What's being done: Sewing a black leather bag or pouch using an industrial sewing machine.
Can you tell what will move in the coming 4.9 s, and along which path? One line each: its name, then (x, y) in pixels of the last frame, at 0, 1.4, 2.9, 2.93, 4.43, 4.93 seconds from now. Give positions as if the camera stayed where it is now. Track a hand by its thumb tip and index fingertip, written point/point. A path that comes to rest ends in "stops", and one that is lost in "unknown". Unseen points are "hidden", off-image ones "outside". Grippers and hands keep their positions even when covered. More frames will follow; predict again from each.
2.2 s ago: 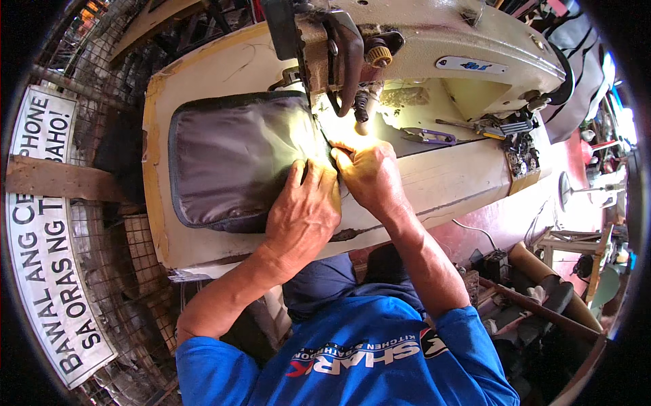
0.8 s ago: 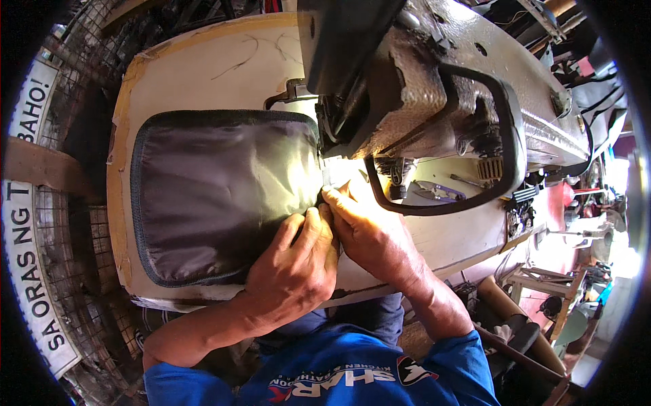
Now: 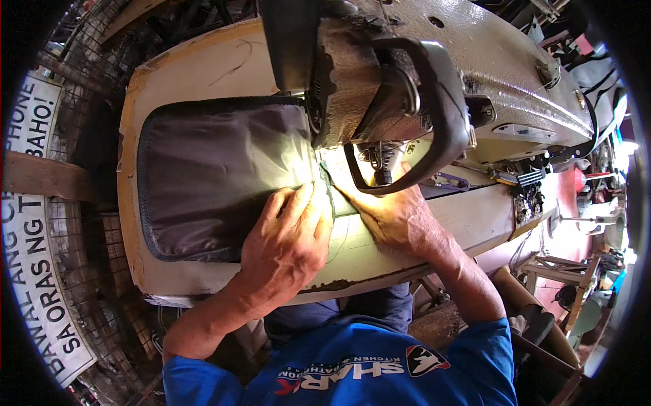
black fabric zip pouch: (224, 178) (224, 176) (220, 165) (221, 165) (221, 158) (223, 154)
left hand: (322, 231)/(324, 199) (321, 233)/(319, 201) (317, 227)/(320, 190) (317, 226)/(320, 190) (318, 214)/(313, 192) (315, 208)/(314, 186)
right hand: (359, 208)/(348, 189) (353, 205)/(333, 178) (370, 201)/(360, 189) (368, 201)/(359, 189) (351, 196)/(343, 181) (520, 197)/(533, 180)

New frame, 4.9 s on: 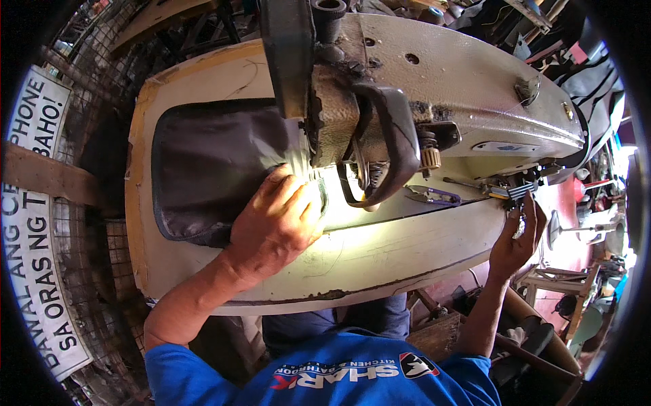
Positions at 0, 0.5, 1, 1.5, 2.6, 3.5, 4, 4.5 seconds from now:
black fabric zip pouch: (229, 171) (225, 154) (229, 151) (222, 157) (230, 154) (225, 153) (156, 152) (155, 176)
left hand: (313, 222)/(312, 203) (303, 210)/(307, 192) (306, 204)/(310, 189) (305, 205)/(307, 194) (307, 202)/(309, 194) (311, 204)/(312, 194) (211, 167)/(213, 155) (218, 199)/(215, 195)
right hand: (511, 210)/(523, 193) (502, 208)/(522, 191) (583, 101)/(583, 87) (550, 189)/(556, 180) (581, 103)/(582, 95) (569, 169)/(562, 156) (569, 101)/(566, 85) (449, 201)/(451, 183)

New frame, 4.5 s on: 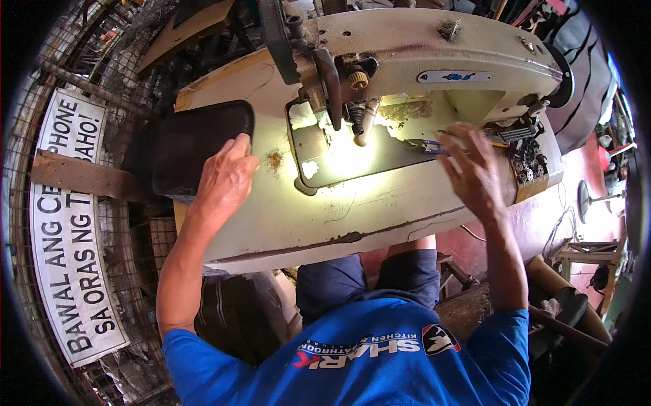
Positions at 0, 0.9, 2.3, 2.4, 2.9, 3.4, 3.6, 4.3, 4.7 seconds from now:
black fabric zip pouch: (201, 150) (225, 157) (234, 159) (253, 156) (229, 158) (234, 188) (226, 196) (230, 199) (222, 215)
purple thread snips: (429, 146) (306, 165) (329, 209) (331, 212) (442, 167) stops
left hand: (254, 166)/(251, 163) (301, 157)/(298, 147) (297, 130)/(278, 133) (266, 121)/(257, 146) (242, 178)/(236, 181) (212, 211)/(202, 211) (206, 224)/(193, 240) (206, 254)/(191, 255) (218, 254)/(204, 262)
right hand: (452, 153)/(450, 135) (304, 174)/(317, 173) (300, 185)/(310, 183) (336, 218)/(337, 205) (377, 205)/(374, 189) (293, 149)/(276, 171) (286, 150)/(270, 179) (292, 157)/(290, 180) (254, 195)/(260, 239)

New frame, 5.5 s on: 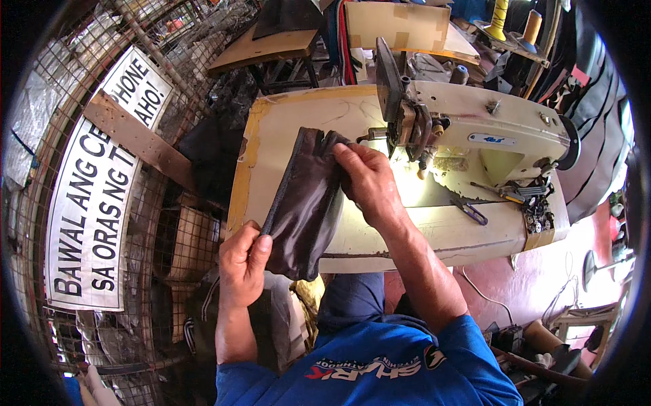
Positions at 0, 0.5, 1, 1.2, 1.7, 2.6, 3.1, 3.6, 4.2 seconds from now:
black fabric zip pouch: (307, 201) (287, 208) (297, 212) (301, 210) (312, 217) (327, 216) (291, 206) (285, 208) (285, 208)
purple thread snips: (469, 209) (469, 209) (469, 209) (469, 209) (469, 209) (469, 209) (469, 209) (466, 203) (378, 270)
left hand: (269, 235)/(261, 245) (214, 201)/(225, 206) (218, 193)/(223, 198) (226, 192)/(232, 194) (234, 197)/(242, 187) (309, 162)/(301, 164) (295, 271)/(309, 239) (332, 210)/(335, 202) (333, 198)/(328, 192)
right hand: (339, 145)/(336, 169) (336, 204)/(354, 185) (370, 211)/(379, 206) (364, 218)/(379, 210) (380, 213)/(392, 215) (402, 218)/(403, 205) (411, 259)/(413, 238) (471, 220)/(473, 204) (383, 278)/(386, 263)

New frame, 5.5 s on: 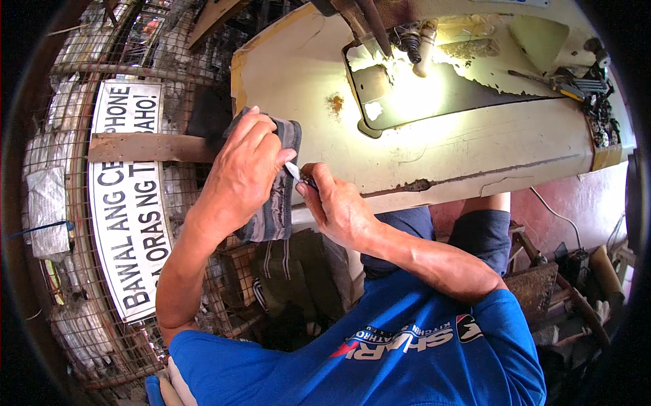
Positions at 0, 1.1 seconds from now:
black fabric zip pouch: (264, 181) (241, 133)
purple thread snips: (302, 178) (536, 91)
left hand: (290, 153)/(274, 151) (207, 181)/(202, 174)
right hand: (300, 191)/(310, 175) (602, 163)/(598, 157)

